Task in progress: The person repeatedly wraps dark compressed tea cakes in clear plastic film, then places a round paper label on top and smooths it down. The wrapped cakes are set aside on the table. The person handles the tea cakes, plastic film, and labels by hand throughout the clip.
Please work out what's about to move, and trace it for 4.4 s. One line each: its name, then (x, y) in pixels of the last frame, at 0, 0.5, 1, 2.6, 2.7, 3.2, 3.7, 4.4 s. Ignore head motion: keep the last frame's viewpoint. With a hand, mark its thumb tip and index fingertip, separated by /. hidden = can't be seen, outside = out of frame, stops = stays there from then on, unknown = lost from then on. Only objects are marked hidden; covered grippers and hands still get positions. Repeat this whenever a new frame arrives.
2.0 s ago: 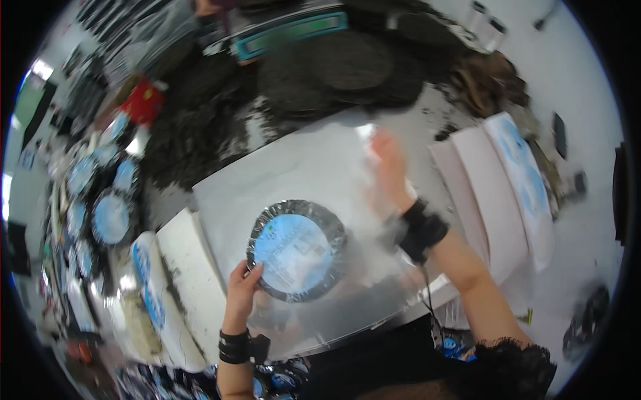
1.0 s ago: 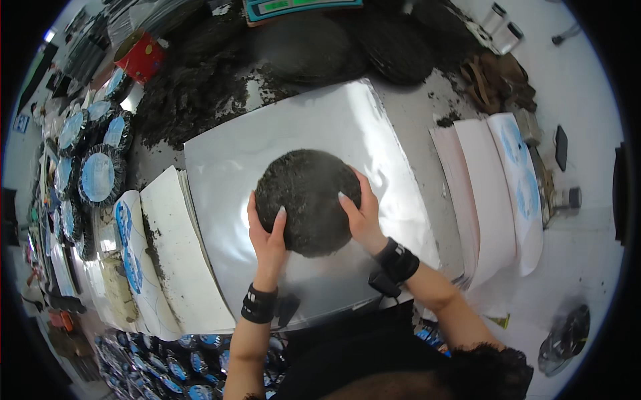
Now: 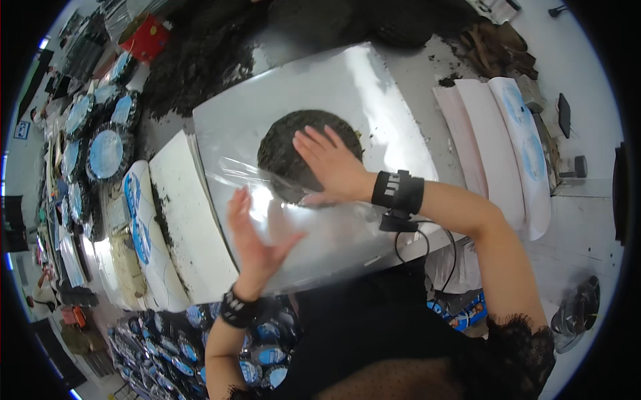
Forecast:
dark round tea cake: (309, 157) (311, 162) (310, 167) (305, 171) (304, 170) (301, 183) (313, 169) (94, 137)
clear plastic film sheet: (309, 165) (315, 144) (302, 140) (322, 165) (320, 167) (305, 179) (312, 165) (95, 135)
round blue label: (532, 160) (532, 160) (532, 160) (532, 151) (543, 171) (314, 153) (308, 170) (89, 138)
left hand: (303, 232)/(268, 199) (311, 191)/(299, 166) (321, 185)/(297, 161) (317, 174)/(305, 142) (316, 171)/(304, 139) (326, 181)/(322, 157) (269, 178)/(253, 153) (122, 189)/(125, 181)
right hand: (306, 199)/(300, 145) (330, 194)/(334, 153) (312, 171)/(315, 148) (522, 164)/(523, 159) (543, 172)/(541, 169) (349, 191)/(346, 148) (295, 201)/(279, 161) (370, 17)/(373, 20)

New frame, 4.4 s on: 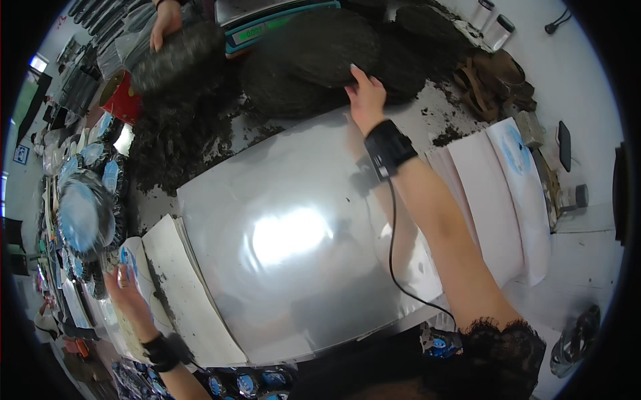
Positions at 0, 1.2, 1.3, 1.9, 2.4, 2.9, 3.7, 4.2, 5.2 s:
dark round tea cake: (85, 212) (102, 224) stops
clear plastic film sheet: (85, 212) (102, 224) stops
round blue label: (80, 213) (100, 224) stops
dark round tea cake: (325, 48) (300, 242) (300, 242) (295, 244) (299, 247) (299, 246) (298, 247) (296, 246) (302, 248)
clear plastic film sheet: (306, 235) (306, 239) (303, 245) (301, 235) (294, 226) (301, 248) (293, 244) (290, 244) (303, 246)
round blue label: (515, 150) (515, 150) (515, 150) (515, 150) (515, 150) (515, 150) (515, 150) (511, 136) (298, 246)
left hand: (119, 271)/(121, 259) (266, 344)/(263, 338) (269, 338)/(253, 332) (292, 268)/(286, 254) (318, 271)/(281, 236) (312, 266)/(283, 243) (315, 260)/(293, 225) (313, 257)/(292, 224) (267, 255)/(264, 219)
right hand: (355, 71)/(359, 71) (292, 288)/(292, 241) (291, 284)/(290, 238) (322, 271)/(334, 229) (305, 255)/(303, 218) (301, 273)/(310, 250) (360, 226)/(363, 225) (510, 147)/(511, 148) (291, 243)/(283, 199)

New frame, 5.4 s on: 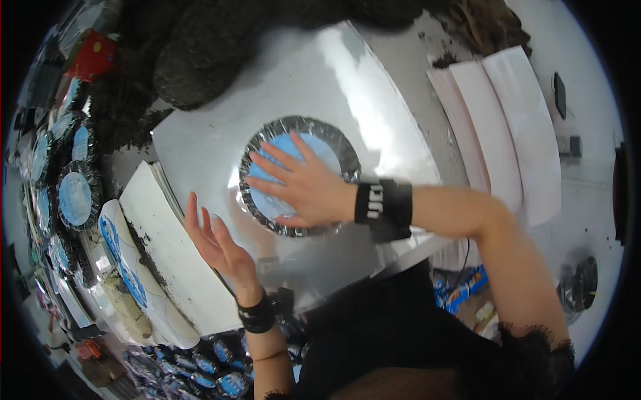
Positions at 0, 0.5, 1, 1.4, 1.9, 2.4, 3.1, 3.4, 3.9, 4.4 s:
dark round tea cake: (299, 175) (205, 201) (76, 199) stops
clear plastic film sheet: (299, 175) (205, 201) (76, 199) stops
round blue label: (294, 178) (198, 205) (74, 199) stops
dark round tea cake: outside (246, 11) (286, 180) (296, 182) (294, 179) (293, 175) (297, 174) (295, 175) stops
clear plastic film sheet: (295, 165) (295, 165) (295, 165) (295, 165) (296, 171) (291, 175) (297, 172) (288, 160) (285, 168) (289, 177)
left hand: (213, 205)/(194, 187) (162, 243)/(162, 239) (237, 223)/(220, 203) (265, 195)/(235, 183) (271, 304)/(266, 297) (319, 218)/(277, 186) (295, 197)/(276, 178) (304, 202)/(269, 174) (320, 207)/(274, 159) (296, 186)/(272, 164)
right hand: (282, 220)/(253, 180) (245, 26)/(253, 41) (329, 192)/(335, 168) (308, 184)/(319, 131) (292, 223)/(274, 173) (291, 222)/(283, 159) (353, 212)/(383, 155) (304, 194)/(304, 157) (291, 179)/(293, 133) (282, 198)/(277, 159)

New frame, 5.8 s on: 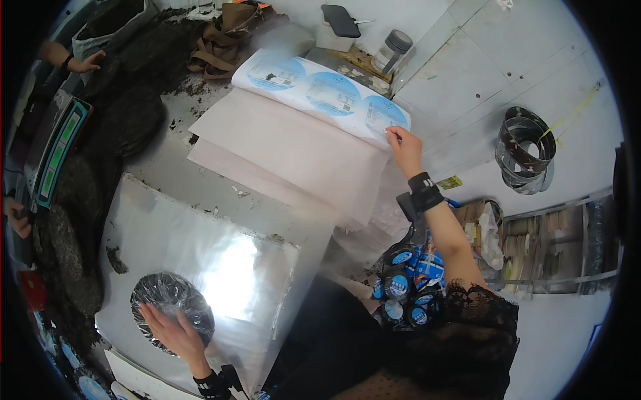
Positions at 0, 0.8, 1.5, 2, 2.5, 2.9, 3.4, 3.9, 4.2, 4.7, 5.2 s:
dark round tea cake: (172, 313) (189, 312) (188, 303) (133, 397) (95, 393) stops
clear plastic film sheet: (172, 313) (191, 310) (190, 302) (134, 396) (95, 393) stops
round blue label: (386, 118) (170, 303) (188, 304) (133, 399) (94, 394) stops
dark round tea cake: hidden (65, 247) (65, 247) (76, 221) (91, 257) (151, 295) (164, 304) (165, 307) stops
left hand: (175, 310)/(146, 303) (192, 308)/(172, 298) (161, 342)/(155, 338) outside (156, 353)/(148, 348) (187, 315)/(181, 314) (169, 376)/(154, 375) (178, 331)/(154, 332) (158, 320)/(156, 320) (209, 328)/(202, 326) (241, 391)/(239, 389)
right hand: (390, 138)/(390, 135) (200, 318)/(166, 300) (197, 343)/(158, 331) (77, 220)/(82, 181) (96, 240)/(102, 209) (169, 294)/(175, 266) (173, 280)/(176, 237) (187, 329)/(148, 301) (191, 332)/(154, 307) (172, 315)/(151, 305) (190, 335)/(150, 315)

